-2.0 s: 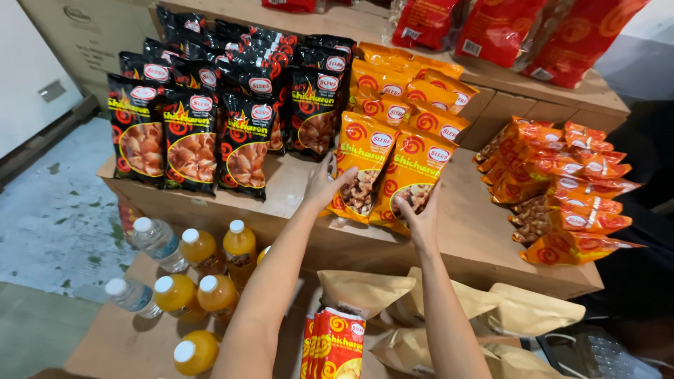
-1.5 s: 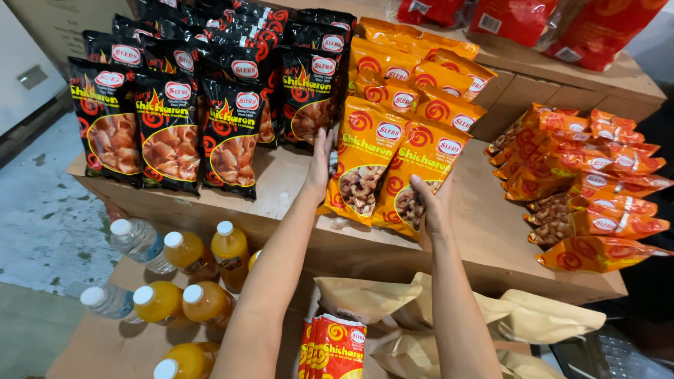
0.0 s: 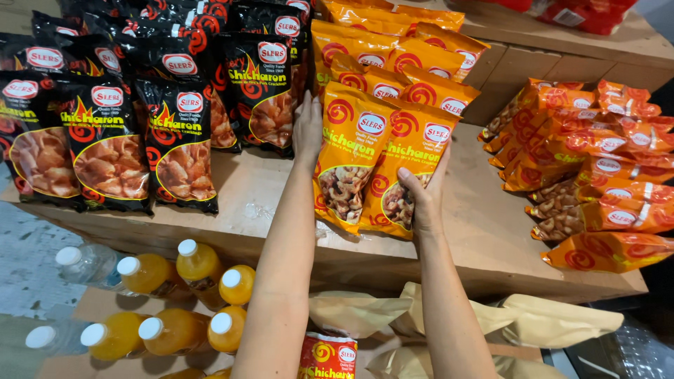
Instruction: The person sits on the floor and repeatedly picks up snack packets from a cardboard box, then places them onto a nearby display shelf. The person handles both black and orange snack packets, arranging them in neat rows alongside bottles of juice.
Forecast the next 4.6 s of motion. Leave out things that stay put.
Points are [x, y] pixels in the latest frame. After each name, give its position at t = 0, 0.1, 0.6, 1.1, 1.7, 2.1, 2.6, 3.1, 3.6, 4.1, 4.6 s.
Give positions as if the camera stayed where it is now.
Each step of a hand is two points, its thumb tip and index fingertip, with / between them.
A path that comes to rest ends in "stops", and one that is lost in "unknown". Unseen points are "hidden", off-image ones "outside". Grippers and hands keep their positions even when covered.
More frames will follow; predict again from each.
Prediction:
orange chicharon packet: [351, 158] [350, 157] [366, 157] [404, 164] [427, 172] [410, 206] [420, 184] [439, 150] [441, 158] [439, 163] [448, 161]
orange chicharon packet: [410, 168] [409, 167] [428, 169] [473, 171] [497, 176] [496, 173] [495, 171] [519, 168] [511, 181] [510, 187] [513, 175]
bunch of orange chicharon packets: [392, 55] [391, 55] [410, 61] [452, 68] [481, 79] [479, 63] stops
left hand: [320, 92]/[311, 83] [321, 89]/[310, 76] [336, 92]/[331, 70] [374, 106]/[376, 91] [396, 85]/[392, 70] [392, 149]/[368, 142] [421, 185]/[403, 176] [441, 144]/[417, 132] [463, 193]/[409, 142] [408, 201]/[374, 175] [426, 218]/[402, 175]
right hand: [393, 173]/[451, 139] [394, 172]/[452, 138] [413, 173]/[470, 139] [467, 181]/[506, 144] [498, 183]/[533, 145] [485, 181]/[542, 144] [487, 179]/[535, 150] [482, 193]/[574, 156] [459, 208]/[559, 188] [469, 211]/[559, 194] [458, 204]/[563, 189]

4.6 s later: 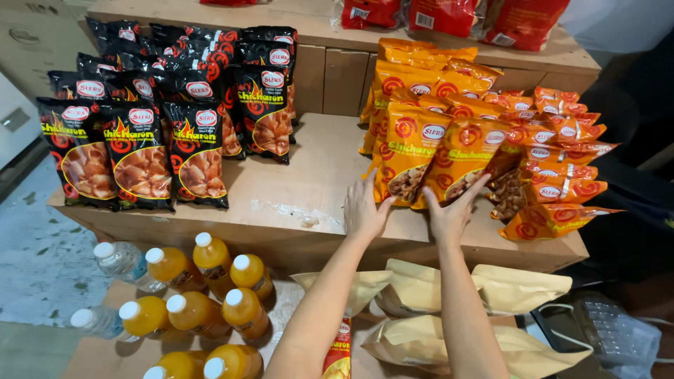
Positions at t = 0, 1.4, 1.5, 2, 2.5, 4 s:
left hand: [399, 202]/[378, 169] [389, 208]/[372, 165] [390, 209]/[369, 165] [399, 210]/[370, 168] [397, 202]/[380, 171] [387, 176]/[358, 164]
right hand: [423, 189]/[498, 170] [415, 207]/[489, 181] [414, 208]/[492, 180] [423, 204]/[496, 177] [423, 193]/[490, 175] [435, 200]/[506, 181]

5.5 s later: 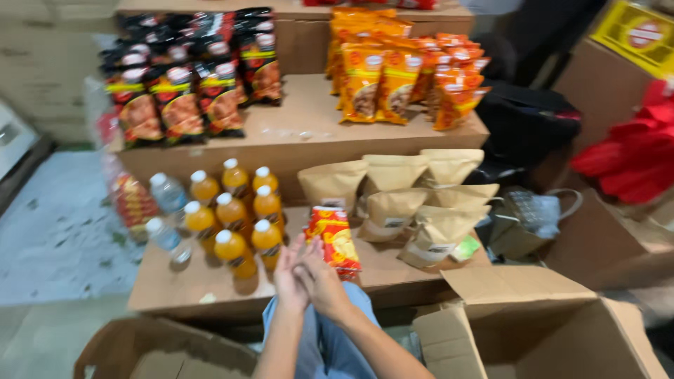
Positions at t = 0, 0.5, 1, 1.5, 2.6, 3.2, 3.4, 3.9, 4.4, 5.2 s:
red chicharon packet: [335, 240] [335, 240] [335, 240] [335, 236] [323, 244] [336, 258] [339, 252] [322, 237] [351, 250] [329, 166]
left hand: [284, 247]/[304, 236] [172, 318]/[178, 279] [161, 372]/[148, 356] [334, 265]/[315, 252] [320, 250]/[309, 239] [345, 290]/[324, 244] [343, 291]/[323, 241] [308, 246]/[304, 231] [348, 294]/[325, 243] [316, 207]/[306, 181]
right hand: [296, 275]/[291, 274] [332, 297]/[332, 309] [350, 288]/[344, 301] [367, 255]/[361, 249] [342, 261]/[339, 253] [319, 219]/[304, 207] [349, 189]/[340, 180] [337, 288]/[318, 279] [361, 232]/[359, 228] [338, 121]/[335, 115]

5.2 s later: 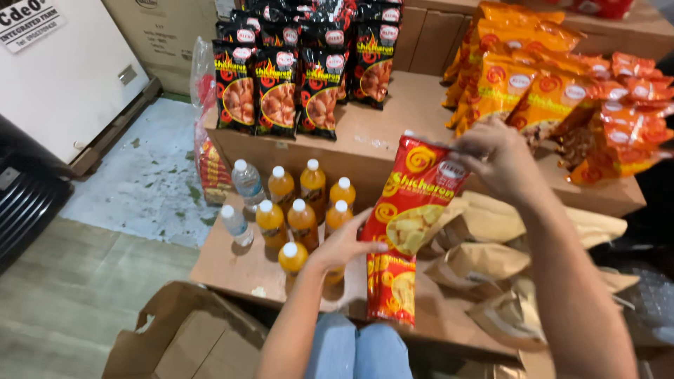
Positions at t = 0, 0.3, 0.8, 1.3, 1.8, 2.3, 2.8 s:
red chicharon packet: [417, 196] [425, 76] [420, 39] [415, 33] [412, 28] [423, 30] [424, 24]
left hand: [398, 261]/[391, 219] [389, 167]/[389, 154] [379, 128]/[379, 131] [383, 138]/[378, 140] [384, 138]/[378, 139] [394, 128]/[396, 117] [395, 120]/[394, 118]
right hand: [455, 166]/[455, 158] [467, 68]/[463, 63] [459, 20]/[446, 20] [447, 11]/[437, 8] [446, 22]/outside [405, 93]/[435, 79] [396, 89]/[427, 80]

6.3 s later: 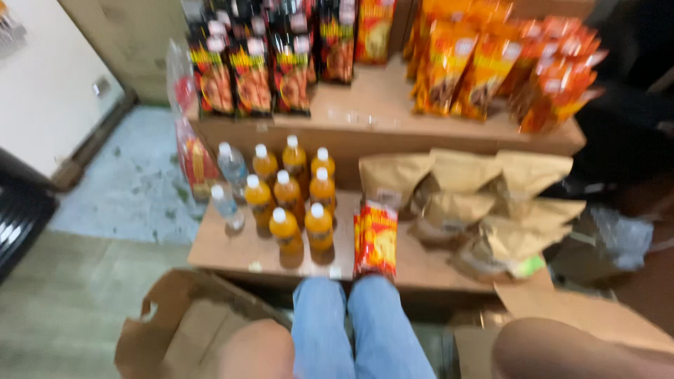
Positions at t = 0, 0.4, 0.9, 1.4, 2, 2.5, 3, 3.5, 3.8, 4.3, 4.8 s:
red chicharon packet: [377, 240] [375, 242] [372, 246] [370, 247] [370, 230] [349, 185] [345, 186] [369, 125] [385, 70] [378, 23] [374, 28]
right hand: [650, 223]/[607, 223] [406, 240]/[398, 234] [383, 261]/[388, 242] [355, 263]/[346, 246] [381, 174]/[365, 170] [360, 203]/[338, 190] [377, 220]/[373, 196] [374, 173]/[380, 162] [382, 97]/[390, 91] [381, 49]/[397, 40] [376, 54]/[389, 49]

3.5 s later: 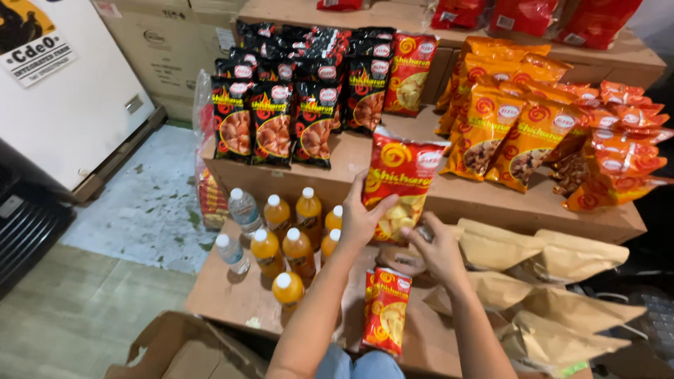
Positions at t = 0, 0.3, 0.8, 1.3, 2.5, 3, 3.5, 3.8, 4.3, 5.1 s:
red chicharon packet: [400, 186] [424, 119] [417, 67] [417, 73] [415, 96] stops
red chicharon packet: [388, 311] [388, 311] [388, 311] [388, 311] [388, 311] [390, 302] [385, 299] [393, 304] [395, 299] [388, 283]
left hand: [401, 203]/[379, 174] [382, 137]/[372, 122] [381, 151]/[372, 145] [395, 162]/[381, 148] [407, 259]/[405, 257] [398, 323]/[381, 320] [393, 341]/[384, 304] [389, 357]/[385, 307] [401, 342]/[399, 320] [385, 302]/[393, 295]
right hand: [400, 238]/[408, 224] [418, 154]/[427, 147] [420, 98]/[439, 90] [414, 101]/[429, 96] [430, 259]/[425, 260] [393, 308]/[404, 307] [401, 322]/[393, 305] [400, 314]/[367, 286] [419, 252]/[403, 239] [416, 300]/[418, 278]

